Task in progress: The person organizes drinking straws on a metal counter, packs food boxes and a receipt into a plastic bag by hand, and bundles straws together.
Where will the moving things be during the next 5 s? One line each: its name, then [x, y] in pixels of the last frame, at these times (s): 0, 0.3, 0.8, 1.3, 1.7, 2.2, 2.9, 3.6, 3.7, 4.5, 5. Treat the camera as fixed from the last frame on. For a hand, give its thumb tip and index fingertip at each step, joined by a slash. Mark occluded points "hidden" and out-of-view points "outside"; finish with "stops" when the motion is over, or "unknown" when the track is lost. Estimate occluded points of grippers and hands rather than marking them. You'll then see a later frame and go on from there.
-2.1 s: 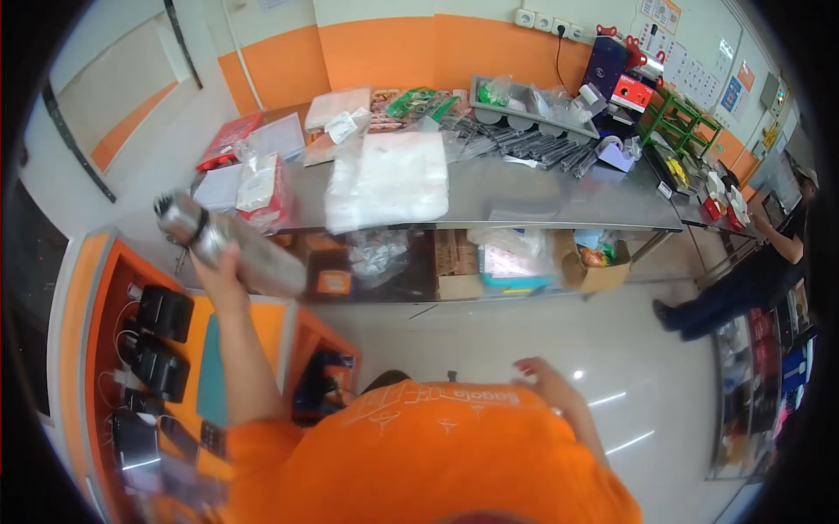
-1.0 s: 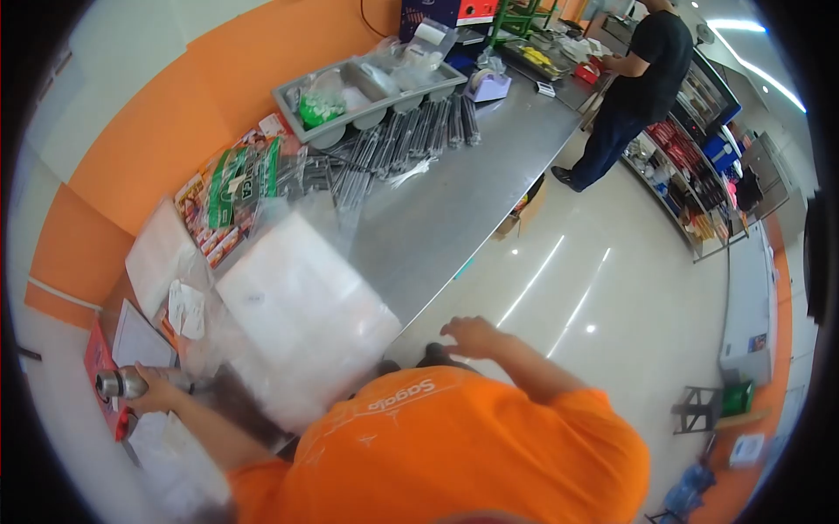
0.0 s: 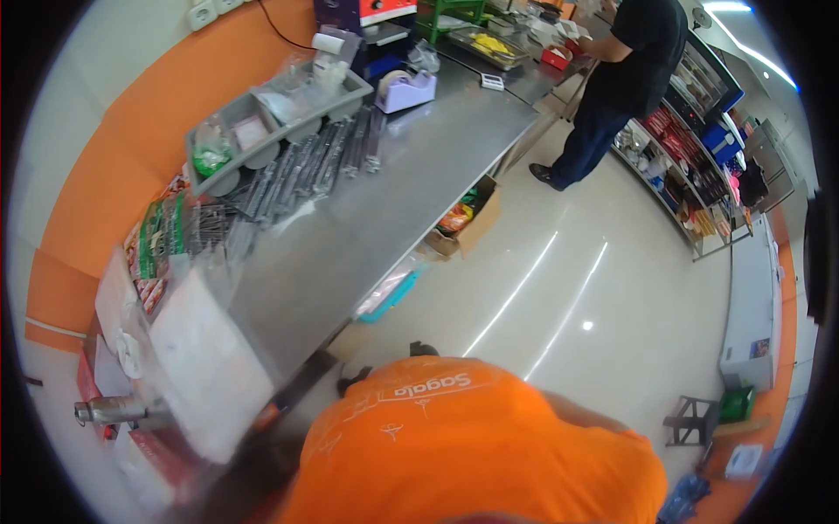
clear plastic bag: hidden hidden [201, 369] [194, 379] [172, 418] [209, 393] [451, 306] [537, 262] [538, 258] [568, 274] [536, 284]
left hand: [349, 385]/[334, 371] [402, 397]/[393, 389] [225, 406]/[209, 404] [187, 397]/[171, 404] [156, 447]/[131, 434] [192, 438]/[166, 428] [470, 301]/[471, 290] [522, 253]/[521, 248] [522, 247]/[522, 243] [566, 270]/[555, 248] [512, 255]/[514, 255]
right hand: [489, 371]/[479, 359] [518, 347]/[514, 357] [512, 292]/[511, 279] [461, 340]/[458, 327] [317, 374]/[311, 360] [259, 364]/[262, 354] [483, 312]/[482, 305] [554, 247]/[551, 247] [561, 238]/[560, 238] [570, 268]/[559, 258] [568, 284]/[562, 281]

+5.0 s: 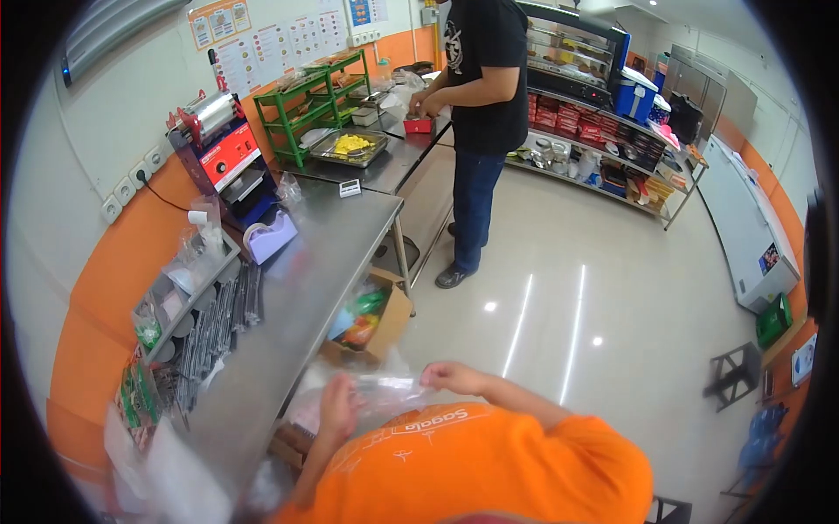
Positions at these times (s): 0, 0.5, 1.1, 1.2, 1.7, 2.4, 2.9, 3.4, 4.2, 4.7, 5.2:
clear plastic bag: [383, 396] [381, 394] [375, 392] [385, 388] [356, 401] [375, 378] [373, 365] [381, 371] [321, 485] hidden hidden
left hand: [342, 379]/[349, 377] [342, 390]/[345, 385] [330, 392]/[337, 394] [339, 396]/[348, 401] [326, 395]/[335, 389] [339, 397]/[330, 381] [339, 390]/[334, 372] [358, 389]/[349, 376] [331, 495]/[311, 486] outside unknown
right hand: [427, 383]/[421, 381] [403, 370]/[402, 365] [406, 382]/[406, 378] [412, 360]/[410, 359] [403, 398]/[396, 388] [426, 340]/[422, 343] [399, 348]/[395, 337] [400, 350]/[394, 340] [335, 498]/[313, 481] unknown

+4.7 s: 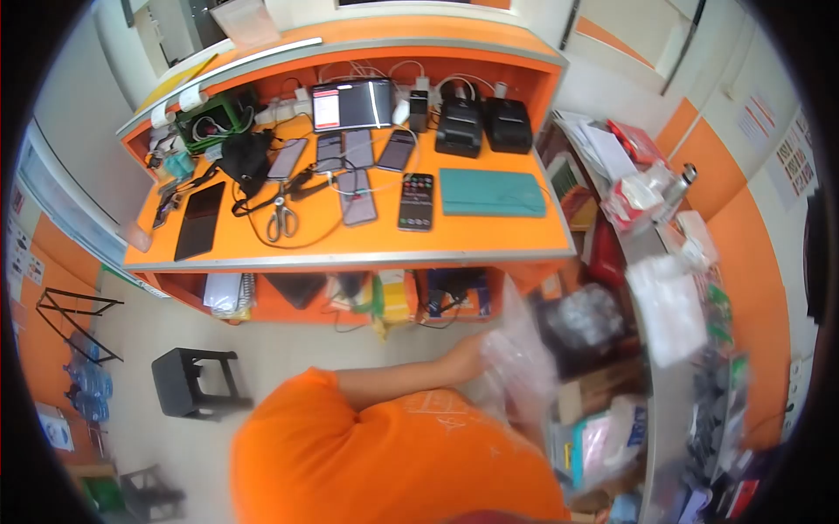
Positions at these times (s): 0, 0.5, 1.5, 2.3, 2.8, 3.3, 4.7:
clear plastic bag: [519, 360] [469, 340] outside outside outside outside outside
left hand: [503, 359]/[510, 340] [444, 336]/[453, 322] outside/[596, 523] outside outside outside [650, 497]/[653, 496]
right hand: [502, 368]/[514, 341] [458, 362]/[461, 339] outside outside outside outside outside

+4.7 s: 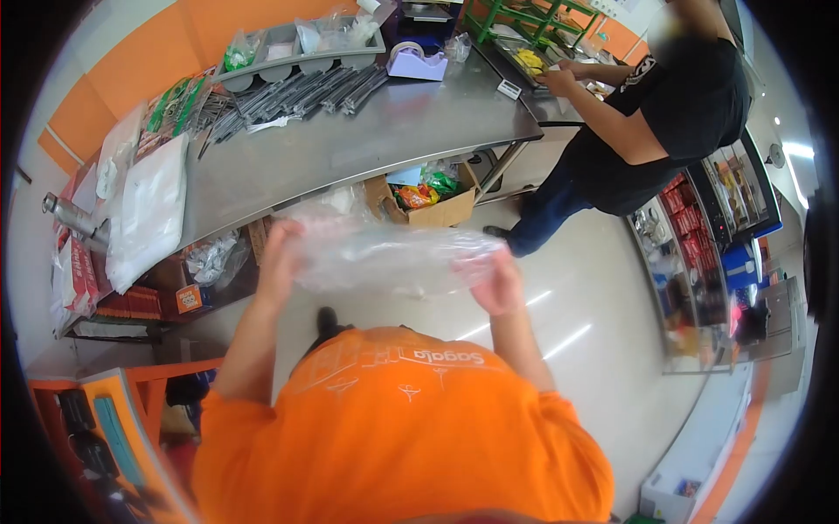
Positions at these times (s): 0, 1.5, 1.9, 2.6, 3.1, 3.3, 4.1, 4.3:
clear plastic bag: [391, 259] [299, 175] [284, 163] [277, 157] stops
crumpled clear plastic wrapper: hidden hidden [235, 21] [235, 21] [235, 21] [232, 24] [233, 39] [236, 39]
left hand: [297, 246]/[300, 233] [234, 157]/[240, 153] [222, 157]/[219, 147] [195, 232]/[183, 236] [176, 198]/[164, 197] [176, 216]/[167, 210] [156, 240]/[147, 236] [158, 237]/[150, 232]
right hand: [476, 259]/[468, 256] [284, 164]/[286, 155] [279, 36]/[280, 41] [225, 23]/[229, 22] [250, 9]/[255, 6] [238, 32]/[244, 29] [236, 36]/[237, 34] [240, 40]/[242, 37]

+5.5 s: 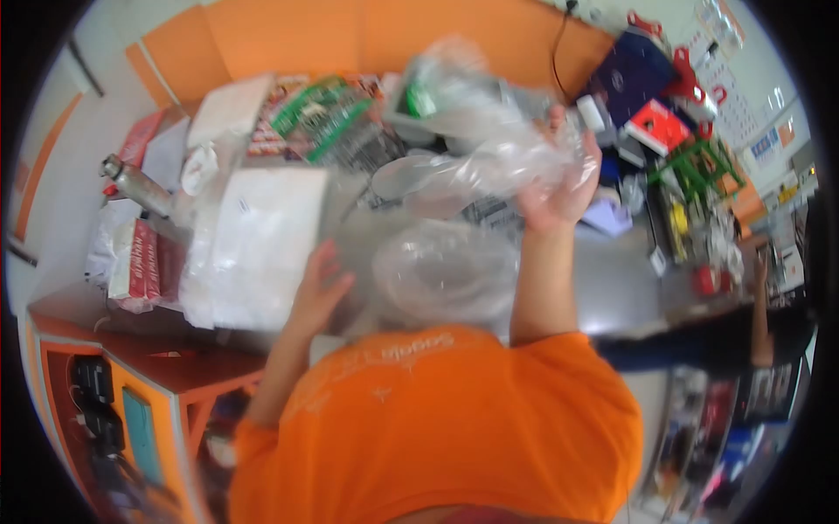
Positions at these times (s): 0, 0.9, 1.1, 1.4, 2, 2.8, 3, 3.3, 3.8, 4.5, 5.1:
clear plastic bag: [446, 272] [473, 284] [453, 274] [472, 280] [518, 290] [513, 284] [512, 277] [518, 285] [501, 274] stops
left hand: [349, 279]/[329, 243] [454, 314]/[470, 296] [438, 294]/[445, 284] [436, 306]/[444, 293] [484, 302]/[491, 294] [476, 314]/[476, 297] [480, 305]/[481, 286] [505, 306]/[501, 286] [370, 280]/[365, 265] [300, 257]/[303, 244] [298, 279]/[299, 265]
right hand: [575, 132]/[552, 112] [421, 300]/[417, 294] [430, 312]/[424, 303] [502, 308]/[499, 296] [540, 309]/[537, 289] [534, 314]/[527, 290] [526, 305]/[523, 281] [534, 294]/[530, 273] [456, 227]/[448, 219] [441, 194]/[433, 178] [379, 176]/[369, 159]

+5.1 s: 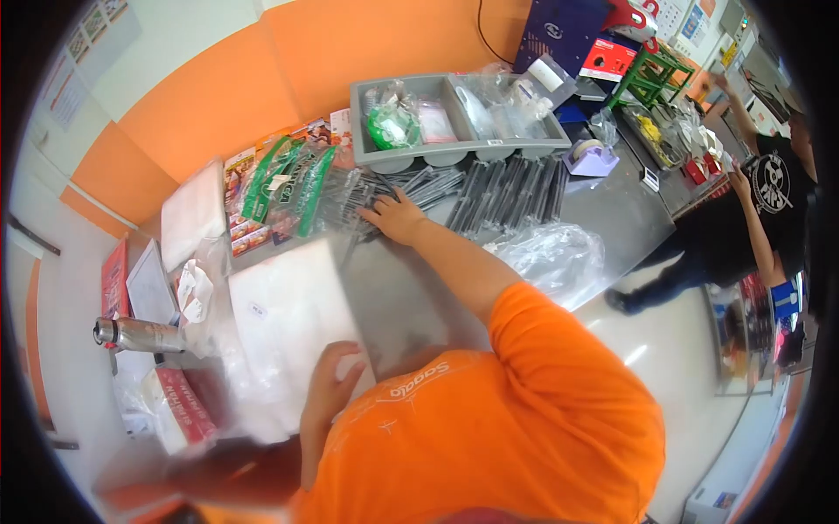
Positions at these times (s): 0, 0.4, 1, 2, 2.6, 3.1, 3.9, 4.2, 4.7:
bunch of wrapped black straws: [409, 196] [388, 202] [379, 264] [360, 269] [358, 277] [365, 271] [371, 297] [353, 311] [356, 308]
few wrapped black straws: hidden hidden hidden [417, 247] [416, 252] [438, 271] [410, 297] [416, 285] [414, 263]
left hand: [361, 365]/[356, 351] [354, 361]/[350, 347] [389, 305]/[378, 270] [385, 282]/[380, 276] [381, 296]/[367, 285] [385, 284]/[368, 273] [383, 314]/[370, 281] [353, 309]/[354, 291] [361, 300]/[364, 285]
right hand: [380, 223]/[361, 211] [365, 201]/[361, 185] [354, 237]/[352, 237] [418, 220]/[411, 226] [392, 236]/[401, 243] [425, 254]/[421, 252] [389, 285]/[380, 271] [404, 277]/[417, 268] [403, 260]/[413, 261]

